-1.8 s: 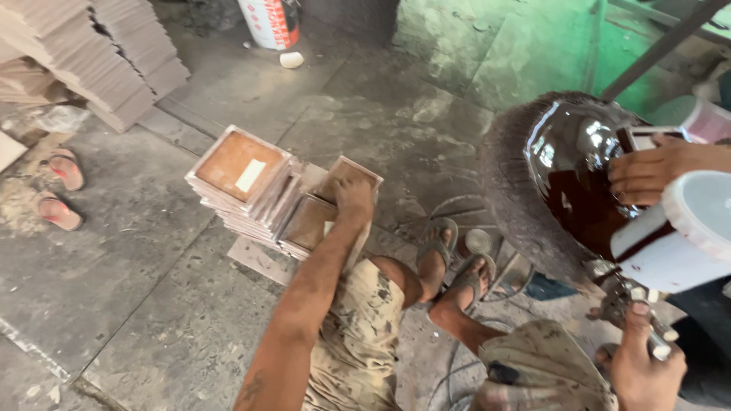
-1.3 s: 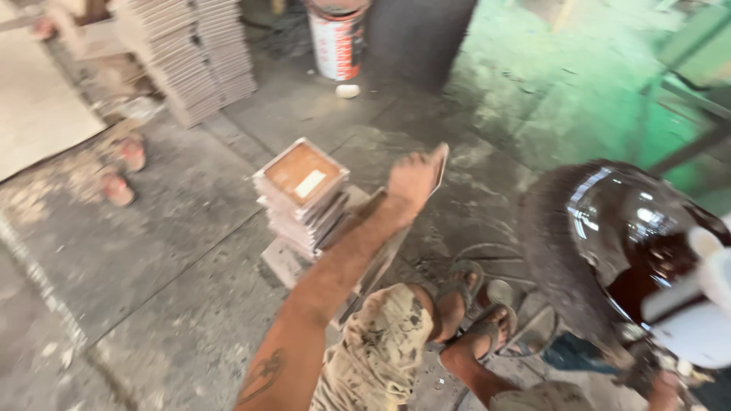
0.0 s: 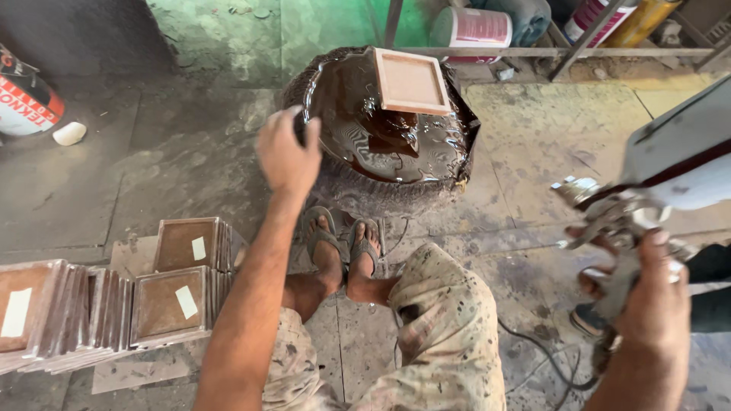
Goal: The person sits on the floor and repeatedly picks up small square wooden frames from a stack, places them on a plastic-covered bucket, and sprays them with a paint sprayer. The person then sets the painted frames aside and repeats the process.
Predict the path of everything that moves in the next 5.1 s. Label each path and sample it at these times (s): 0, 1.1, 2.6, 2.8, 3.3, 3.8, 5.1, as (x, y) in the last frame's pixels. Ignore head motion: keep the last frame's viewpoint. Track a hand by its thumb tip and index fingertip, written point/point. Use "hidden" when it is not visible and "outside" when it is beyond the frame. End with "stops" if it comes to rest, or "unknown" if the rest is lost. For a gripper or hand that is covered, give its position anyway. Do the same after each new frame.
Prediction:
paint spray gun with white cup: (640, 211) (636, 74) (695, 76) (698, 86) (673, 190) (677, 143) outside
left hand: (316, 121)/(298, 108) (350, 172)/(326, 164) (388, 211)/(351, 175) (397, 216)/(370, 182) (404, 253)/(407, 210) (404, 244)/(429, 209) (349, 203)/(335, 192)
right hand: (660, 230)/(614, 216) (680, 78)/(616, 94) outside/(667, 125) (727, 110)/(655, 135) (726, 220)/(644, 238) (720, 180)/(641, 201) outside/(698, 273)

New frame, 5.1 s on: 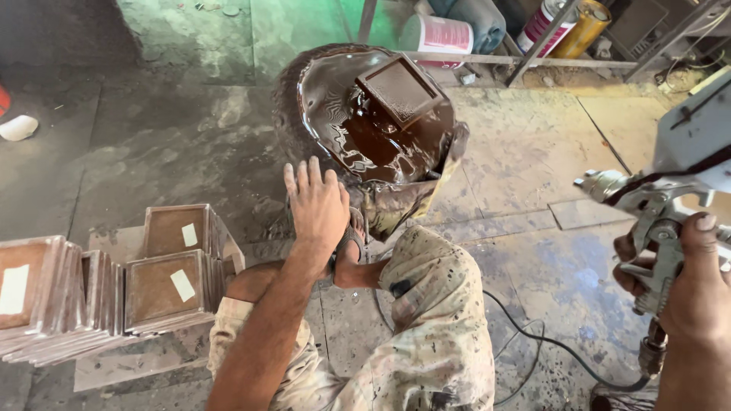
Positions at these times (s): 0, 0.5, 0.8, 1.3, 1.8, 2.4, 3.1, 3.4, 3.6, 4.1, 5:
paint spray gun with white cup: (668, 194) (652, 162) (512, 163) (420, 175) (409, 179) (398, 179) (396, 181) (395, 181) (394, 180) (399, 179) (475, 175)
small square wooden frame: (164, 290) (164, 290) (164, 290) (164, 290) (151, 293) (166, 221) (299, 70) (302, 75) (299, 74) (321, 76) (353, 69)
left hand: (342, 185)/(328, 176) (366, 201)/(353, 185) (343, 183)/(346, 171) (190, 186)/(180, 174) (189, 238)/(186, 235) (191, 203)/(168, 196) (266, 133)/(256, 130) (283, 137)/(266, 125) (285, 138)/(270, 125) (301, 141)/(289, 128) (307, 138)/(304, 143)
right hand: (710, 220)/(642, 231) (683, 178)/(630, 171) (517, 192)/(501, 209) (428, 204)/(428, 225) (419, 212)/(423, 235) (411, 214)/(421, 243) (413, 218)/(418, 231) (412, 218)/(413, 225) (411, 216)/(412, 223) (414, 216)/(417, 229) (474, 211)/(455, 231)

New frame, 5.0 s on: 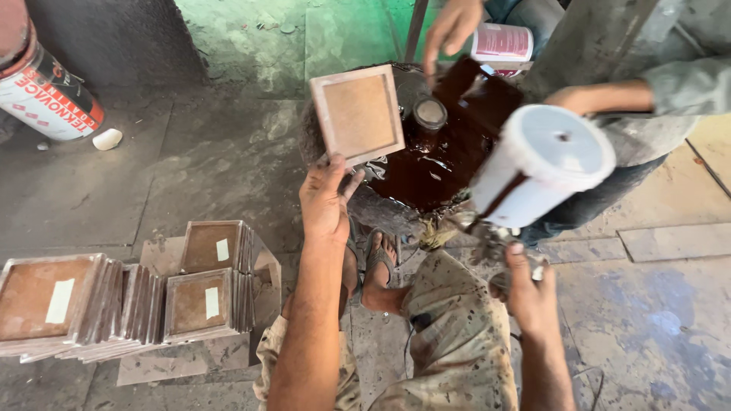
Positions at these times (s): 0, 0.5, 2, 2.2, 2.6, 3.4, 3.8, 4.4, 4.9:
paint spray gun with white cup: (520, 205) (613, 212) (647, 96) (635, 96) (659, 86) (702, 91) (669, 128) (615, 89) (625, 122)
plastic-covered bucket turntable: (405, 154) (405, 154) (404, 143) (401, 139) (401, 135) (392, 132) (392, 138) (391, 143) (396, 148)
small square wooden frame: (358, 114) (430, 107) (343, 125) stops
left hand: (337, 162)/(334, 167) (412, 130)/(410, 135) (375, 194)/(366, 184) (391, 204)/(377, 189) (444, 217)/(428, 206) (416, 207)/(389, 175) (444, 233)/(427, 199) (415, 243)/(417, 195) (443, 261)/(450, 218)
right hand: (516, 247)/(494, 266) (607, 249)/(578, 261) (671, 111)/(619, 126) (666, 100)/(614, 112) (687, 92)/(657, 117) outside/(678, 109) (720, 133)/(634, 154) (649, 79)/(588, 122) (653, 131)/(607, 143)

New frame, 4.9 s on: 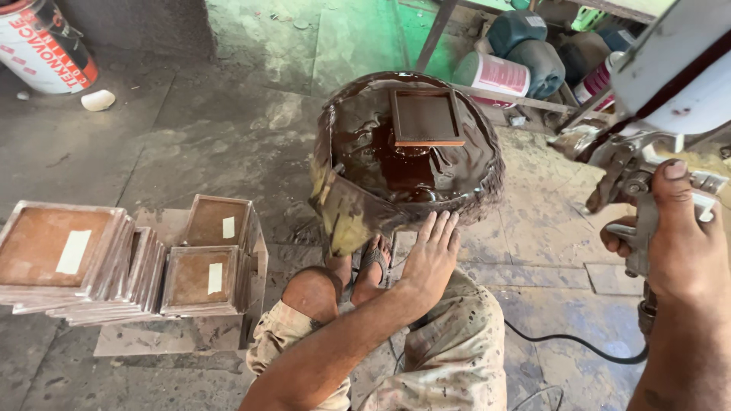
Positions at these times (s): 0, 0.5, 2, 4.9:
paint spray gun with white cup: (645, 154) (707, 213) hidden hidden
plastic-covered bucket turntable: (408, 154) (412, 164) (422, 158) (422, 158)
small square wooden frame: (201, 277) (201, 277) (187, 279) (297, 111)
left hand: (445, 265)/(456, 226) (467, 252)/(479, 219) (226, 267)/(219, 270) (302, 151)/(303, 152)
right hand: (672, 164)/(625, 171) outside/(676, 233) unknown

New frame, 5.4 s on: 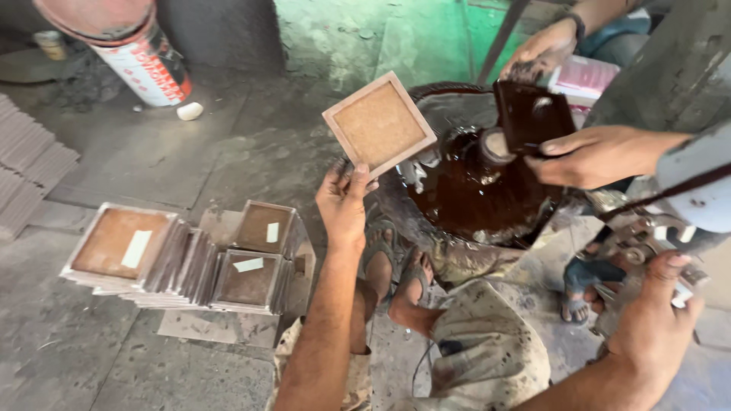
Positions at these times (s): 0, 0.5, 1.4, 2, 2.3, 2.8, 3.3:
paint spray gun with white cup: (662, 234) (684, 224) outside outside outside outside outside
plastic-covered bucket turntable: (474, 177) (474, 177) (472, 177) (471, 171) (468, 168) (468, 162) (468, 157)
small square wooden frame: (379, 124) (510, 145) (506, 131) stops
left hand: (362, 168)/(356, 155) (469, 163)/(459, 146) (402, 183)/(392, 163) (415, 192)/(410, 183) (426, 202)/(420, 196) (473, 240)/(467, 224) (468, 220)/(448, 184)
right hand: (680, 252)/(671, 265) (692, 262)/(667, 272) outside outside outside outside outside

